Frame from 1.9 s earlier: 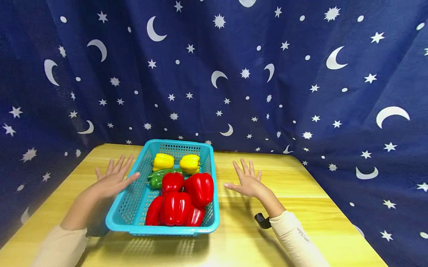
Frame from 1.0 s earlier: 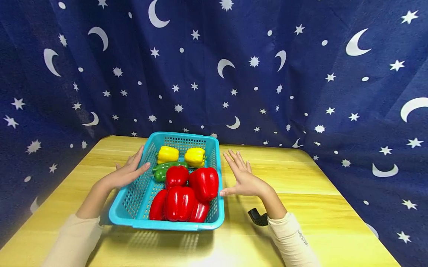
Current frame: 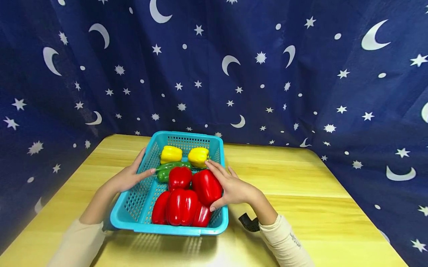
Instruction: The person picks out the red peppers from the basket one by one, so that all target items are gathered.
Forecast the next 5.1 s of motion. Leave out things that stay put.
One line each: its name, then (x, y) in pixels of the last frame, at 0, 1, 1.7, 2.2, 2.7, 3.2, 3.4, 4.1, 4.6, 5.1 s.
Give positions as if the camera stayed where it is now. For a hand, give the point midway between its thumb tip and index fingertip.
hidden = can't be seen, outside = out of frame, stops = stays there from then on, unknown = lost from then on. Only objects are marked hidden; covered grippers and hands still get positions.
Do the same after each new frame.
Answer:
red bell pepper: (208, 186) (208, 180) (211, 172) (225, 160) (239, 154) (244, 154) (244, 155) (243, 160) (241, 164) (240, 167)
right hand: (211, 186) (212, 180) (214, 170) (229, 161) (243, 154) (248, 154) (248, 155) (246, 160) (244, 164) (243, 166)

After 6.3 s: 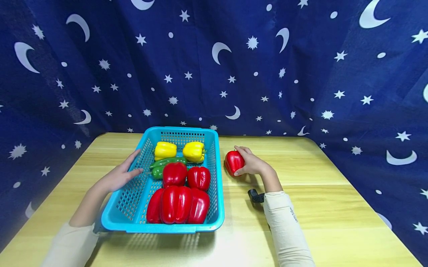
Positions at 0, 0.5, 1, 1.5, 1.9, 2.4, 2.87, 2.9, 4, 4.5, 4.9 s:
red bell pepper: (176, 204) (176, 204) (176, 204) (176, 204) (176, 204) (176, 204) (177, 203) (177, 203) (199, 182) (202, 181) (206, 176)
right hand: (238, 161) (239, 156) (235, 153) (214, 160) (183, 195) (175, 206) (175, 206) (176, 206) (199, 184) (202, 182) (207, 178)

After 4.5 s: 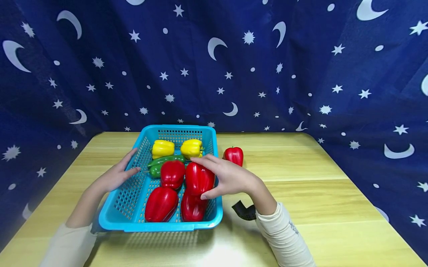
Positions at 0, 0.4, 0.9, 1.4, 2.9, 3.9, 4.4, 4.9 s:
red bell pepper: (200, 179) (204, 174) (215, 166) (234, 154) (256, 148) (258, 153) (256, 157) (256, 158)
right hand: (199, 180) (205, 176) (216, 167) (236, 153) (258, 148) (260, 152) (260, 156) (259, 158)

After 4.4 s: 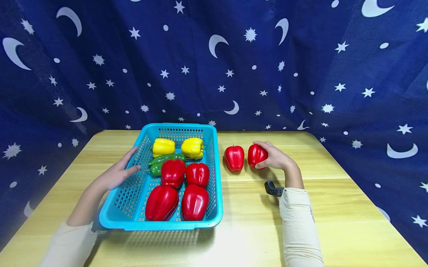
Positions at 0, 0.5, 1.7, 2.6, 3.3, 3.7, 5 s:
right hand: (261, 155) (260, 157) (263, 157) (257, 150) (217, 155) (199, 165) (198, 173)

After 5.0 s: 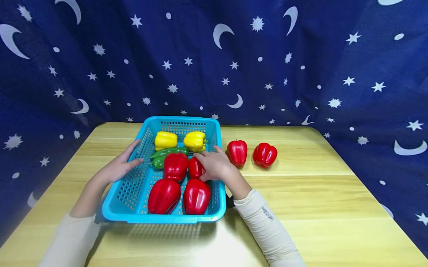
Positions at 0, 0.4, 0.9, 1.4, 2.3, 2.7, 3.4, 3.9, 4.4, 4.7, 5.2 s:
red bell pepper: (197, 168) (197, 168) (198, 168) (199, 167) (197, 167) (197, 167) (197, 164) (199, 158) (220, 149) (233, 146) (264, 143)
right hand: (201, 167) (201, 168) (201, 168) (202, 164) (201, 167) (201, 168) (199, 166) (200, 157) (220, 147) (235, 144) (267, 141)

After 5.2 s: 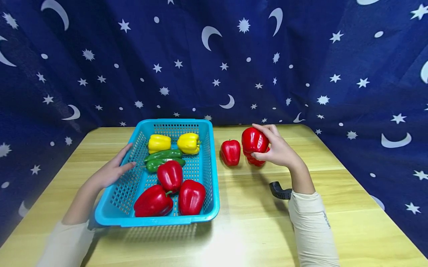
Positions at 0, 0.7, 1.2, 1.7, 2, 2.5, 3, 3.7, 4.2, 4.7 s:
red bell pepper: (255, 142) (281, 144) (286, 150) (285, 155) stops
right hand: (258, 140) (286, 141) (291, 147) (289, 153) (289, 154) (292, 155) (285, 147) (220, 157) (203, 165) (191, 189)

